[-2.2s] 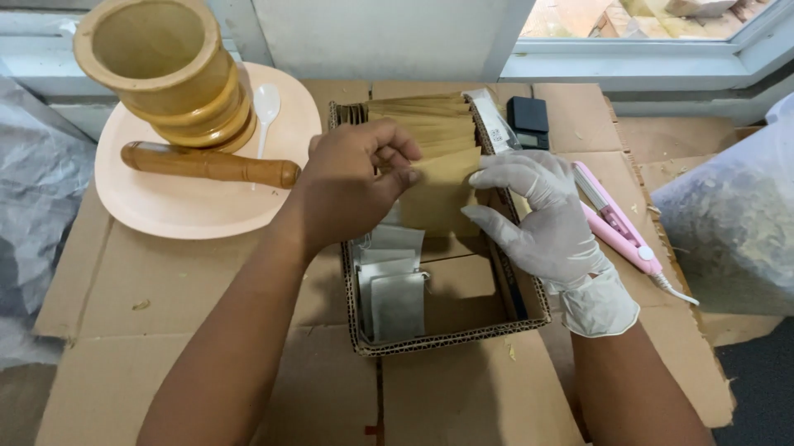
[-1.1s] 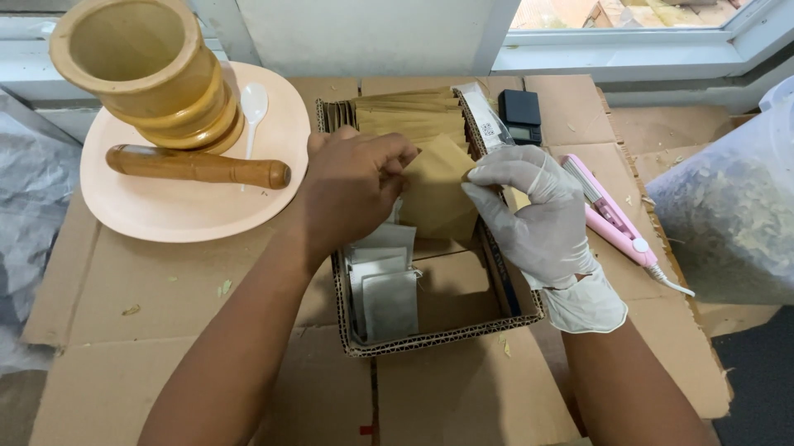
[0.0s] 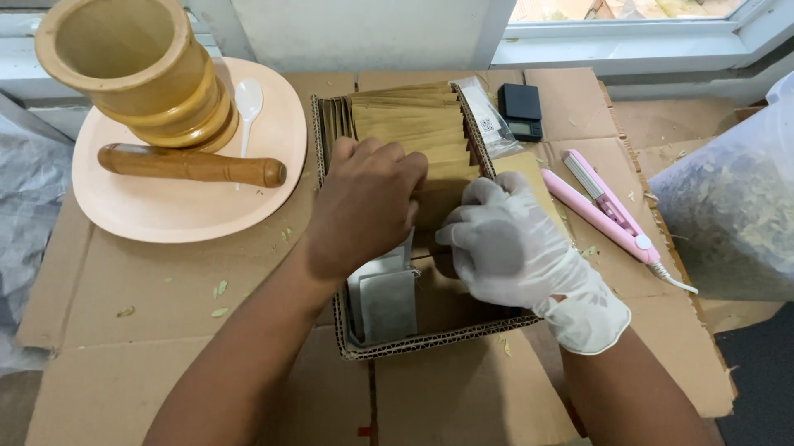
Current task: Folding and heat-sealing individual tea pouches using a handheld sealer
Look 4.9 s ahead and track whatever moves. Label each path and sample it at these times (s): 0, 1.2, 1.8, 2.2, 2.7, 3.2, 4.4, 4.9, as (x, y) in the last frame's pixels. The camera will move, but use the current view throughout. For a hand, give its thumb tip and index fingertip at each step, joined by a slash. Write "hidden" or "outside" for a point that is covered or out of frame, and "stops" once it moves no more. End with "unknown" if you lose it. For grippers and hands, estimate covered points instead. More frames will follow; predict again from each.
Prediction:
brown paper pouch: (439, 203) (432, 200) (413, 196) (411, 198) (406, 197) (419, 195) stops
left hand: (410, 191)/(415, 183) (410, 186)/(395, 164) (369, 205)/(355, 190) (363, 203)/(354, 192) (360, 202)/(354, 201) (354, 199)/(355, 197) (361, 204)/(353, 218) (355, 186)/(358, 198)
right hand: (458, 254)/(459, 253) (457, 203)/(451, 190) (417, 206)/(434, 177) (426, 206)/(435, 165) (416, 217)/(415, 219) (419, 265)/(411, 256) (406, 222)/(398, 206) (422, 230)/(410, 222)

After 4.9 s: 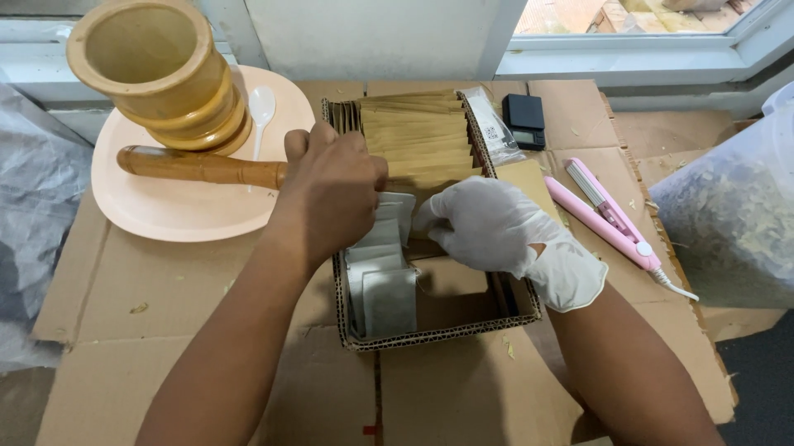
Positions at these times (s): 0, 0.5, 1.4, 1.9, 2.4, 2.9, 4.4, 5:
white tea bag: (395, 211) (392, 217) (397, 214) (421, 197) (434, 218) stops
left hand: (365, 189)/(367, 201) (364, 202)/(361, 211) (371, 200)/(377, 195) (380, 199)/(380, 189) (412, 204)/(401, 198) (414, 202)/(403, 204) (447, 220)/(439, 172) (478, 272)/(439, 169)
right hand: (428, 233)/(417, 226) (441, 234)/(433, 227) (410, 210)/(398, 189) (449, 184)/(423, 168) (456, 206)/(447, 196) (450, 206)/(435, 196) (452, 208)/(452, 193) (455, 224)/(454, 193)

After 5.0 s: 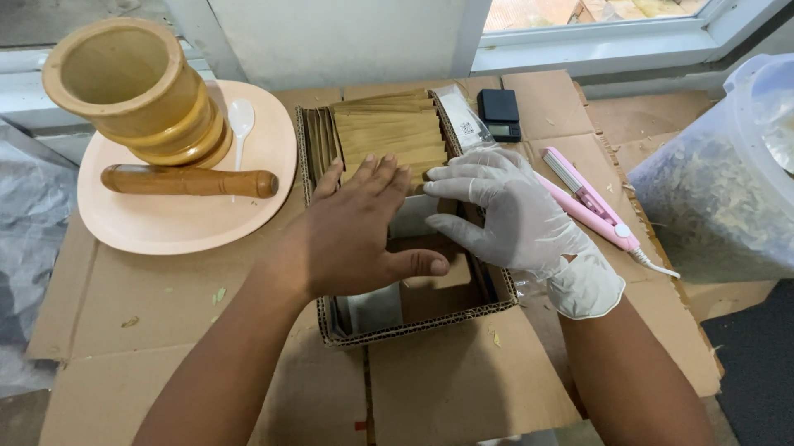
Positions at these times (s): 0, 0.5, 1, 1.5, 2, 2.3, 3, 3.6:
left hand: (451, 265)/(411, 168) (444, 270)/(409, 173) (441, 267)/(402, 165) (439, 263)/(402, 168) (443, 254)/(414, 164) (444, 237)/(435, 173) (597, 241)/(558, 174) (568, 235)/(561, 181)
right hand: (429, 220)/(425, 190) (428, 227)/(426, 194) (430, 227)/(425, 196) (432, 228)/(427, 197) (436, 219)/(433, 189) (457, 207)/(450, 175) (566, 182)/(598, 159) (568, 184)/(609, 197)

